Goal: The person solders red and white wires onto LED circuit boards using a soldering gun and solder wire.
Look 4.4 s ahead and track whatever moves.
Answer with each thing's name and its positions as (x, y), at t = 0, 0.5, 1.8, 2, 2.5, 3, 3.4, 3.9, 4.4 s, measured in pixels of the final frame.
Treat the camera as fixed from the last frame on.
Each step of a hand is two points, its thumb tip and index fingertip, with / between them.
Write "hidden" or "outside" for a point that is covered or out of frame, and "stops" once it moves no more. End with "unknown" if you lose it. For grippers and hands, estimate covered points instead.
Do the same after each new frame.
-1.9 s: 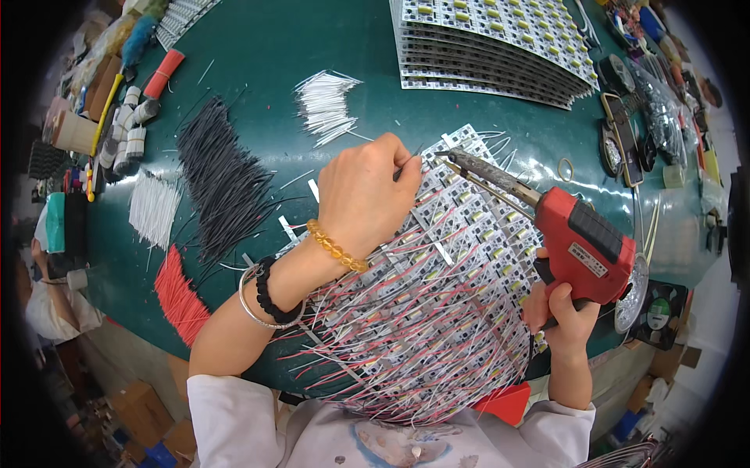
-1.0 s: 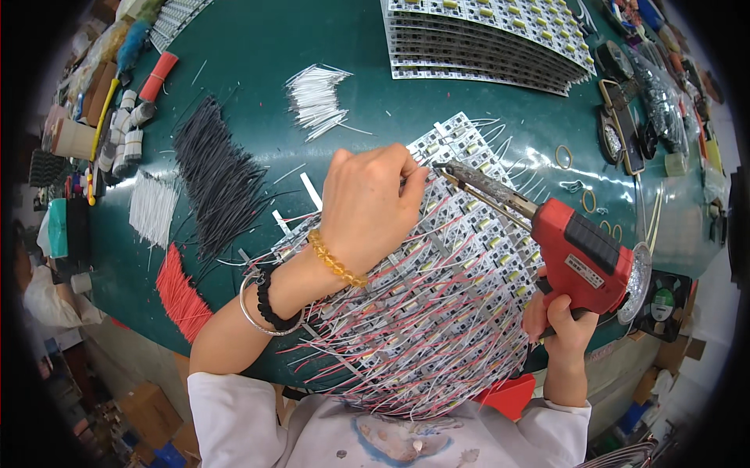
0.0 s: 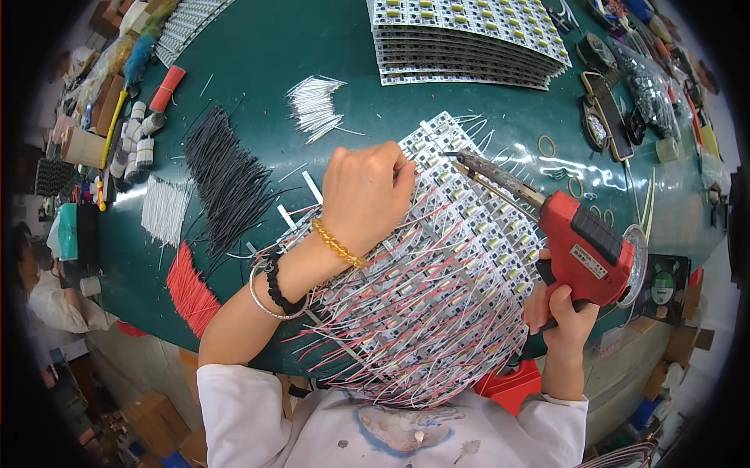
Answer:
red soldering gun: (571, 235) (562, 248) (591, 278) (583, 273) (558, 250) (561, 252) (576, 263) (562, 271) (565, 274)
small bunch of black wires: (401, 173) (407, 189) (383, 190) (390, 190) (405, 190) (409, 192) (415, 200) (423, 210) (424, 211)
left hand: (411, 165)/(399, 171) (420, 187)/(408, 193) (400, 183)/(390, 181) (416, 182)/(404, 184) (414, 185)/(403, 187) (416, 186)/(405, 189) (415, 184)/(401, 187) (434, 202)/(423, 209) (434, 203)/(422, 210)
right hand: (561, 283)/(544, 251) (558, 303)/(545, 264) (583, 330)/(566, 285) (571, 331)/(562, 279) (553, 302)/(538, 271) (549, 300)/(540, 274) (565, 314)/(556, 272) (559, 322)/(548, 284) (557, 326)/(547, 287)

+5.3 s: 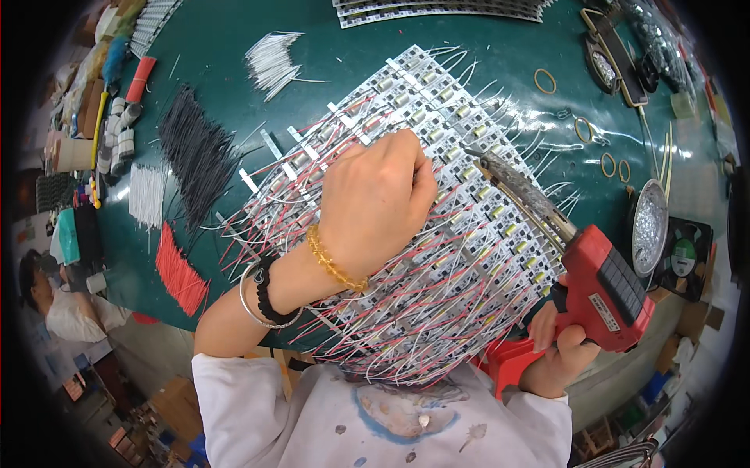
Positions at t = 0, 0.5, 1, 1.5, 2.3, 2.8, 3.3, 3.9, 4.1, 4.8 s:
red soldering gun: (592, 269) (576, 252) (579, 256) (572, 251) (601, 276) (596, 290) (580, 281) (585, 290) (594, 296) (572, 308)
small bunch of black wires: (418, 173) (412, 177) (411, 176) (413, 173) (375, 173) (432, 184) (435, 185) (426, 188) (425, 187) (446, 203)
left hand: (426, 168)/(411, 170) (424, 165)/(408, 170) (424, 167)/(409, 169) (425, 162)/(409, 169) (402, 161)/(394, 163) (445, 177)/(430, 192) (446, 179)/(432, 194) (446, 180)/(430, 191) (449, 174)/(432, 186) (453, 199)/(441, 207)
right hand: (579, 339)/(571, 271) (569, 316)/(556, 269) (571, 320)/(561, 267) (549, 321)/(566, 259) (588, 337)/(574, 275) (577, 354)/(570, 286) (556, 340)/(559, 288) (572, 350)/(561, 292) (579, 357)/(567, 296) (529, 359)/(547, 314)

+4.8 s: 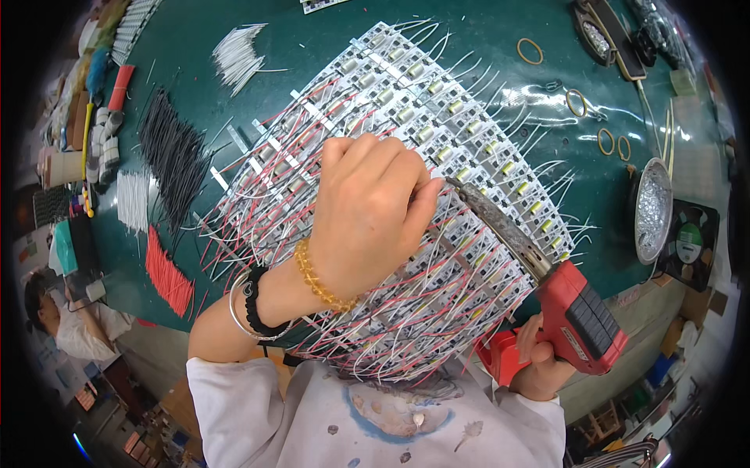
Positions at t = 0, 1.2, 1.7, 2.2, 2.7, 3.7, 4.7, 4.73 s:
red soldering gun: (571, 298) (578, 294) (599, 290) (597, 288) (595, 307) (574, 312) stops
small bunch of black wires: hidden hidden hidden hidden (152, 133) (396, 221) stops
left hand: (430, 182)/(416, 191) (438, 180)/(418, 189) (395, 170)/(381, 163) (184, 140)/(180, 136) (153, 128)/(150, 132) (423, 221)/(407, 223) stops
right hand: (524, 354)/(545, 304) (549, 352)/(549, 290) (580, 339)/(575, 286) (575, 331)/(574, 284) (571, 354)/(569, 299) (553, 378)/(546, 313) (547, 380)/(541, 317) (548, 380)/(537, 319)

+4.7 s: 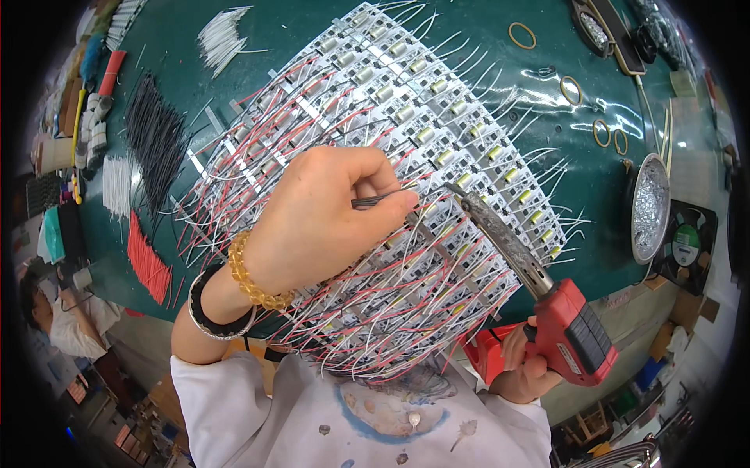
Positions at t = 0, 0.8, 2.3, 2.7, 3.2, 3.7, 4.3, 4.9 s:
red soldering gun: (562, 311) (615, 351) (570, 324) (566, 327) (562, 323) (566, 324) (573, 342) (563, 337)
small bunch of black wires: (373, 201) (366, 196) (437, 209) (447, 215) (449, 216) (442, 214) (446, 266) (440, 253)
left hand: (403, 203)/(382, 208) (404, 199)/(380, 204) (444, 211)/(432, 210) (441, 220)/(430, 221) (442, 219)/(431, 220) (437, 212)/(433, 214) (456, 235)/(441, 248) (456, 228)/(443, 235)
right hand: (533, 382)/(524, 316) (566, 388)/(592, 317) (541, 389)/(541, 317) (544, 369)/(529, 338) (542, 372)/(524, 334) (559, 380)/(550, 336) (544, 398)/(540, 336) (531, 388)/(531, 340)

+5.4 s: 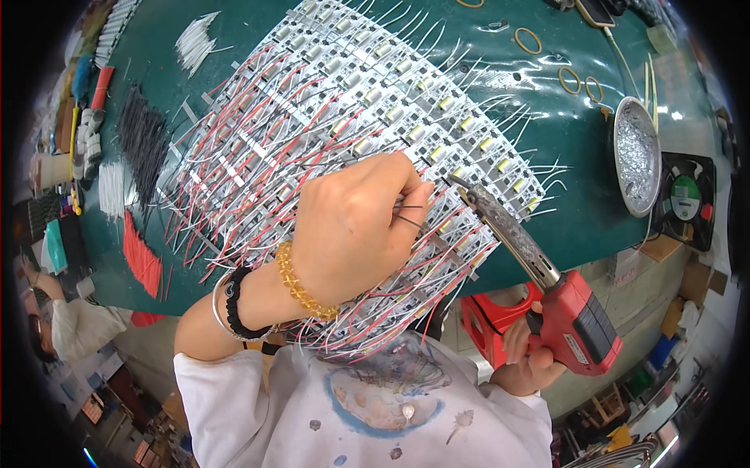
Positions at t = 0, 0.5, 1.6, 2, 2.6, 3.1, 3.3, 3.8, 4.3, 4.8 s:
red soldering gun: (568, 304) (586, 324) (574, 322) (574, 333) (561, 338) (574, 336) (577, 335) (583, 350) (558, 344) (567, 349)
small bunch of black wires: (407, 212) (442, 228) (435, 224) (459, 246) (455, 242) (450, 241) (434, 241) (479, 250) (473, 244) (477, 241)
left hand: (420, 188)/(405, 198) (441, 216)/(428, 222) (435, 206)/(425, 214) (452, 234)/(450, 238) (451, 225)/(445, 229) (450, 232)/(445, 229) (436, 250)/(439, 241) (465, 246)/(467, 247) (469, 245)/(461, 245) (467, 239)/(459, 245)
right hand: (545, 369)/(540, 301) (554, 385)/(551, 312) (554, 379)/(549, 311) (553, 391)/(547, 322) (525, 376)/(518, 369) (549, 392)/(546, 326) (552, 385)/(555, 321) (550, 397)/(551, 334) (513, 379)/(518, 375) (530, 398)/(532, 341)

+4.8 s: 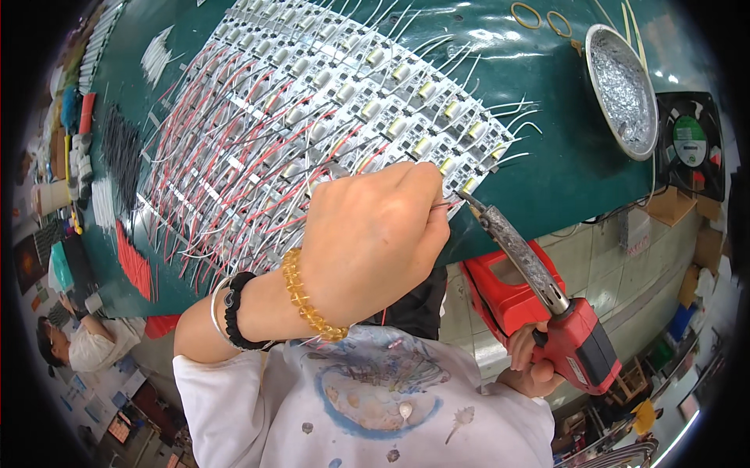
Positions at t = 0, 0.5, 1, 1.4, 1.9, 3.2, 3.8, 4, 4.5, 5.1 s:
red soldering gun: (573, 326) (597, 233) (500, 139) (493, 151) (549, 138) (476, 205) (454, 214) stops
long flat metal strip: (368, 76) (368, 76) (386, 66) (392, 67) (404, 59) (391, 75) (364, 95) (356, 97) (352, 103) (360, 104)
left hand: (433, 204)/(420, 210) (216, 74)/(255, 66) (253, 12)/(255, 10) (255, 10)/(255, 13) (251, 14)/(252, 12) (241, 5)/(240, 11) (242, 23)/(234, 31) (235, 35)/(225, 40) (230, 55)/(220, 57) (236, 60)/(213, 65)
right hand: (533, 387)/(533, 319) (540, 246)/(597, 218) (494, 182)/(538, 140) (486, 190)/(535, 148) (534, 186)/(569, 144) (475, 222)/(512, 184) (466, 231)/(495, 188) stops

